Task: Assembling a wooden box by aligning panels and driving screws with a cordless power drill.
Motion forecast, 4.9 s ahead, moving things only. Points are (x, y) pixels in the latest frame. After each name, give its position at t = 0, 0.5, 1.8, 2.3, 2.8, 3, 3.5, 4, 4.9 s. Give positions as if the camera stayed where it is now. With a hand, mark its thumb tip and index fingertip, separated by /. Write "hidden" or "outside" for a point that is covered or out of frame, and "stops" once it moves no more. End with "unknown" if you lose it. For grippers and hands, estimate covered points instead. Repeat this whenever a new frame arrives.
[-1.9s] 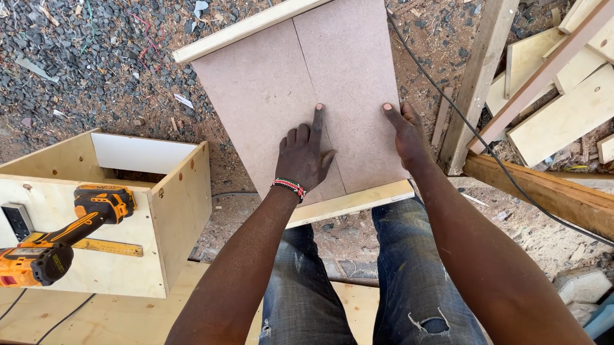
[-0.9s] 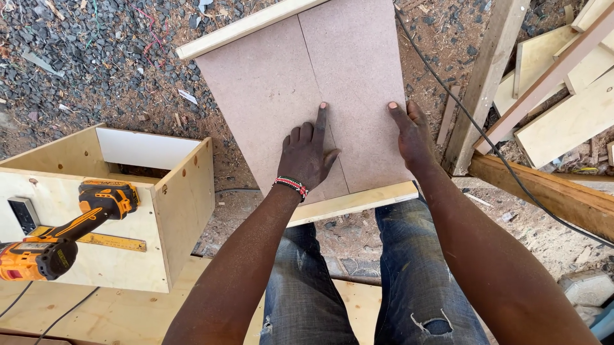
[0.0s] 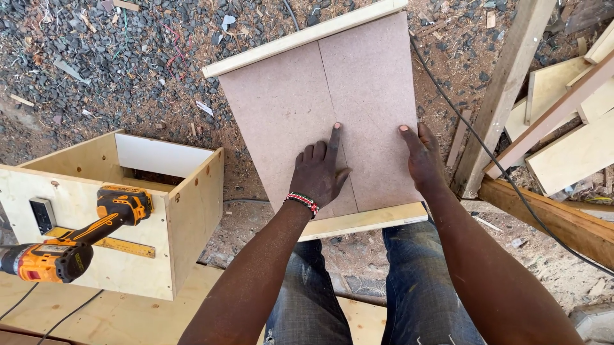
narrow brown MDF panel: (372, 115) (374, 117) (379, 174) (320, 147) (329, 134) (328, 135) (289, 123) (302, 98) (257, 144)
partly assembled plywood box with brown panel: (324, 129) (324, 129) (324, 129) (324, 129) (323, 145) (326, 148) (304, 151) (301, 143) (268, 155)
left hand: (350, 172)/(336, 127) (351, 172)/(337, 128) (340, 155)/(344, 161) (260, 239)/(276, 262) (337, 214)/(333, 216) (322, 214)/(321, 215) (217, 164)/(221, 172) (206, 118)/(206, 119) (244, 210)/(241, 202)
right hand: (404, 130)/(402, 135) (406, 128)/(405, 135) (406, 183)/(400, 201) (333, 175)/(342, 183) (383, 37)/(366, 4) (387, 36)/(386, 19) (404, 165)/(418, 166) (390, 194)/(405, 217) (138, 255)/(111, 218)

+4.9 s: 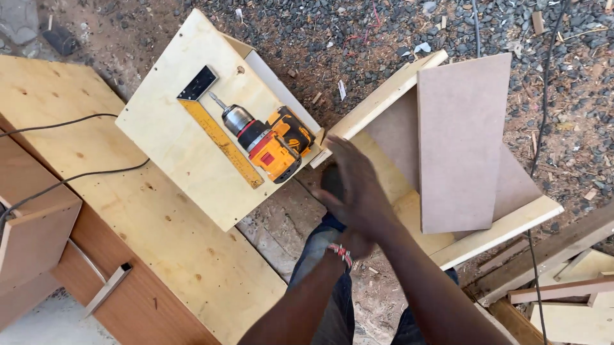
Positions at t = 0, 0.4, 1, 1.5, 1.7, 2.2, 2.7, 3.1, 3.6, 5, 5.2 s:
orange cordless drill: (272, 147) (328, 209) (459, 328) (454, 307) (455, 307) (441, 303) (455, 302) (455, 298) (453, 297) (445, 297) (444, 296)
small brass screw: hidden hidden hidden (442, 256) (444, 257) (445, 257) (441, 254) (433, 250) (431, 251) (430, 251) (405, 243)
left hand: (386, 205)/(380, 195) (368, 281)/(375, 263) (444, 277)/(446, 279) (443, 254)/(445, 250) (447, 255)/(448, 251) (448, 253)/(446, 254) (450, 258)/(451, 251) (446, 256)/(438, 235) (443, 256)/(436, 236) (443, 254)/(438, 239) (451, 287)/(434, 295)
right hand: (320, 188)/(332, 144) (320, 236)/(331, 198) (449, 325)/(443, 307) (438, 303)/(435, 301) (439, 303)/(439, 311) (419, 309)/(426, 300) (440, 301)/(432, 300) (440, 297)/(434, 299) (439, 297)/(431, 298) (428, 298)/(421, 292) (426, 296)/(424, 296)

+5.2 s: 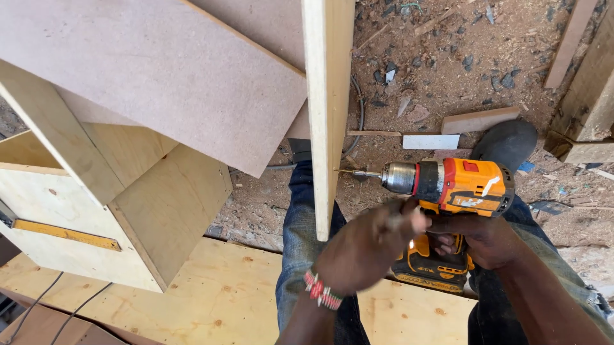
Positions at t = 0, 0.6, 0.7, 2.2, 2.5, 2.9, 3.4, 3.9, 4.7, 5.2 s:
narrow brown MDF panel: (168, 69) (172, 52) (174, 59) (236, 201) (224, 211) (238, 167) (218, 159) stops
orange cordless drill: (453, 206) (473, 204) (476, 218) (489, 206) (492, 201) (494, 197) (486, 201) (490, 201) (485, 201) (481, 203)
small brass screw: (344, 172) (379, 162) (384, 167) hidden hidden hidden hidden hidden hidden hidden
left hand: (410, 207)/(402, 232) (141, 93)/(179, 144) (150, 109)/(187, 117) (213, 227)/(257, 221) (203, 243)/(246, 233) (203, 198)/(241, 194) (199, 183)/(241, 190) (194, 186)/(233, 176) (195, 187)/(227, 176) (194, 186)/(225, 175)
right hand: (423, 225)/(428, 224) (447, 219)/(436, 213) (444, 230)/(433, 221) (471, 215)/(451, 209) (471, 211)/(454, 206) (470, 210)/(454, 204) (467, 214)/(454, 210) (470, 214)/(456, 210) (467, 214)/(453, 211) (462, 217)/(453, 216)

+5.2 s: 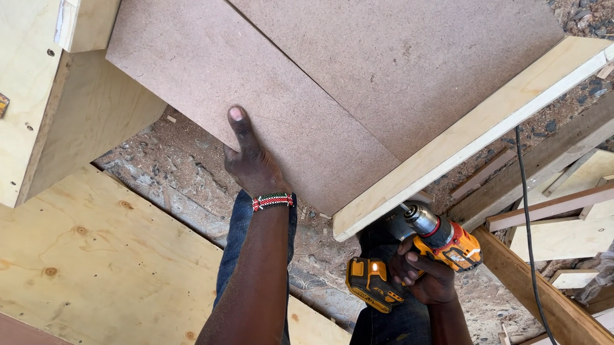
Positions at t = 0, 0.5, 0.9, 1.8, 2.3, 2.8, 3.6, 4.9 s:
left hand: (235, 111)/(238, 113) (235, 114)/(241, 115) (235, 115)/(237, 113) (235, 111)/(250, 126) (233, 111)/(240, 110) (234, 114)/(236, 111) (235, 115)/(241, 115) (237, 110)/(253, 122)

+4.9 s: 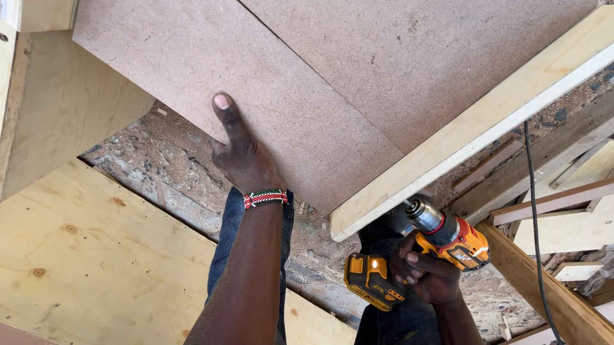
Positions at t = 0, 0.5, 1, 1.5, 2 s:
left hand: (222, 99)/(243, 113) (223, 101)/(241, 111) (222, 103)/(220, 101) (222, 102)/(251, 133) (222, 103)/(250, 127)

